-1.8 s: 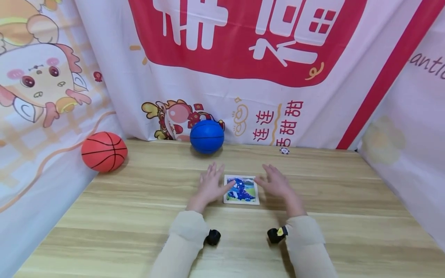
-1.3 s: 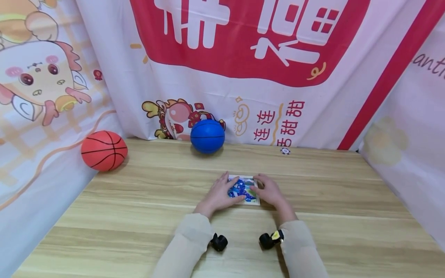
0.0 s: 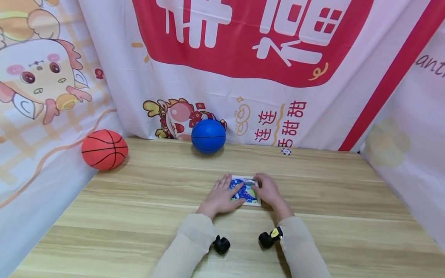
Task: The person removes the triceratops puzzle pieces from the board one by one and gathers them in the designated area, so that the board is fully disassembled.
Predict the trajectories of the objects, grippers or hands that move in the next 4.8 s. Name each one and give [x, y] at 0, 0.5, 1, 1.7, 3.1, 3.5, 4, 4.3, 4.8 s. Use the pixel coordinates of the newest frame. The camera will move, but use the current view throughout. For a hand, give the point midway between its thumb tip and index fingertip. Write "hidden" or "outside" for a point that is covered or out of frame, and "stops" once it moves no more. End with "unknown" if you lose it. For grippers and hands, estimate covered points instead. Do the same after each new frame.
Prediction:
sky and mountain puzzle piece: [251, 182] [251, 181] [251, 180] [294, 176] hidden [318, 181] stops
right hand: [249, 183] [249, 179] [250, 178] [290, 175] [311, 173] [279, 170] [246, 179] [244, 183] [243, 183]

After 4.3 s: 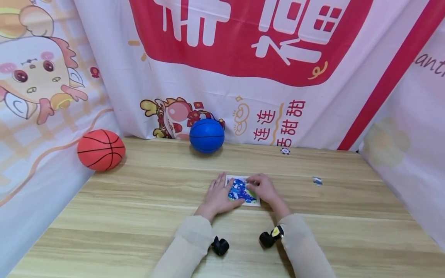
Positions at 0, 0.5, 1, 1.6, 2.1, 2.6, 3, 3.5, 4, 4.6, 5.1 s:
blue and white puzzle piece: [242, 182] [242, 182] [243, 181] [247, 175] [292, 170] [305, 174] [301, 177] stops
right hand: [243, 183] [242, 183] [242, 180] [249, 174] [290, 171] [305, 175] [302, 177] [304, 172] [273, 168] [235, 181] [232, 184]

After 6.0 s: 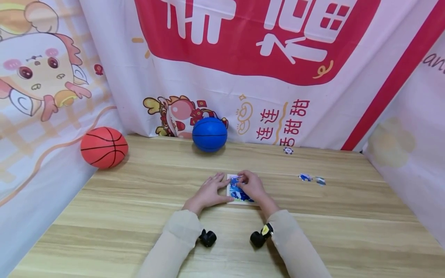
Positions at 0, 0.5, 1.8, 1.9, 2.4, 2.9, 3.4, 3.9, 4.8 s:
blue frill corner puzzle piece: [236, 181] [257, 172] [289, 175] stops
light green puzzle piece: [254, 191] [254, 191] [254, 191] [254, 191] [254, 191] [254, 191] [255, 190] [254, 189] [290, 183]
right hand: [234, 178] [256, 171] [288, 174] [287, 173] [271, 172] [253, 190] [252, 189] [252, 189] [289, 184]

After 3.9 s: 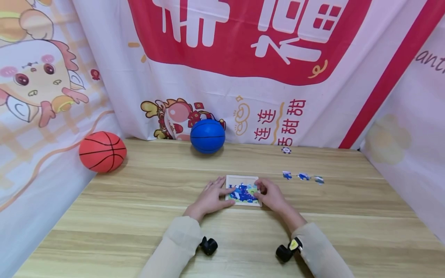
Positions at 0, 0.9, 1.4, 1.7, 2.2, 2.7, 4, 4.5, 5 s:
light green puzzle piece: [252, 189] [288, 182] [320, 186] [324, 189] [323, 191] hidden [323, 192] stops
right hand: [250, 189] [287, 183] [320, 186] [323, 188] [323, 190] [303, 177] [240, 189] stops

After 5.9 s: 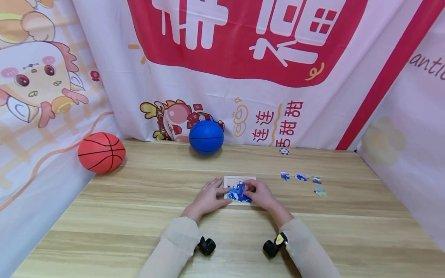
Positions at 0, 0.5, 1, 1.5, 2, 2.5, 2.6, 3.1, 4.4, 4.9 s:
dark blue puzzle piece: [241, 188] [263, 179] [301, 183] [305, 188] stops
light blue puzzle piece: [233, 191] [233, 191] [233, 191] [233, 191] [233, 191] [233, 191] [233, 191] [233, 191] [232, 189] [260, 183]
right hand: [240, 187] [262, 180] [300, 183] [303, 187] [303, 184] [265, 176] [258, 177] [234, 186] [231, 189] [258, 182]

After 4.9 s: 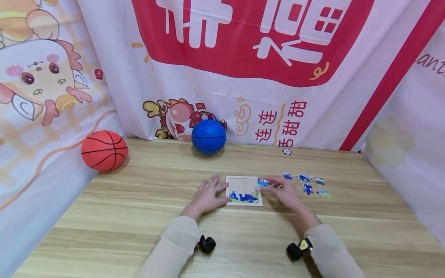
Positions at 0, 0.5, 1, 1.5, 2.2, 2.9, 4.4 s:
light blue puzzle piece: [263, 183] [293, 185] stops
blue and green puzzle piece: [254, 199] [254, 199] [254, 199] [254, 199] [254, 199] [255, 198] [304, 196]
right hand: [261, 183] [292, 185] [290, 187] [291, 184] [255, 196] [252, 199] [302, 196]

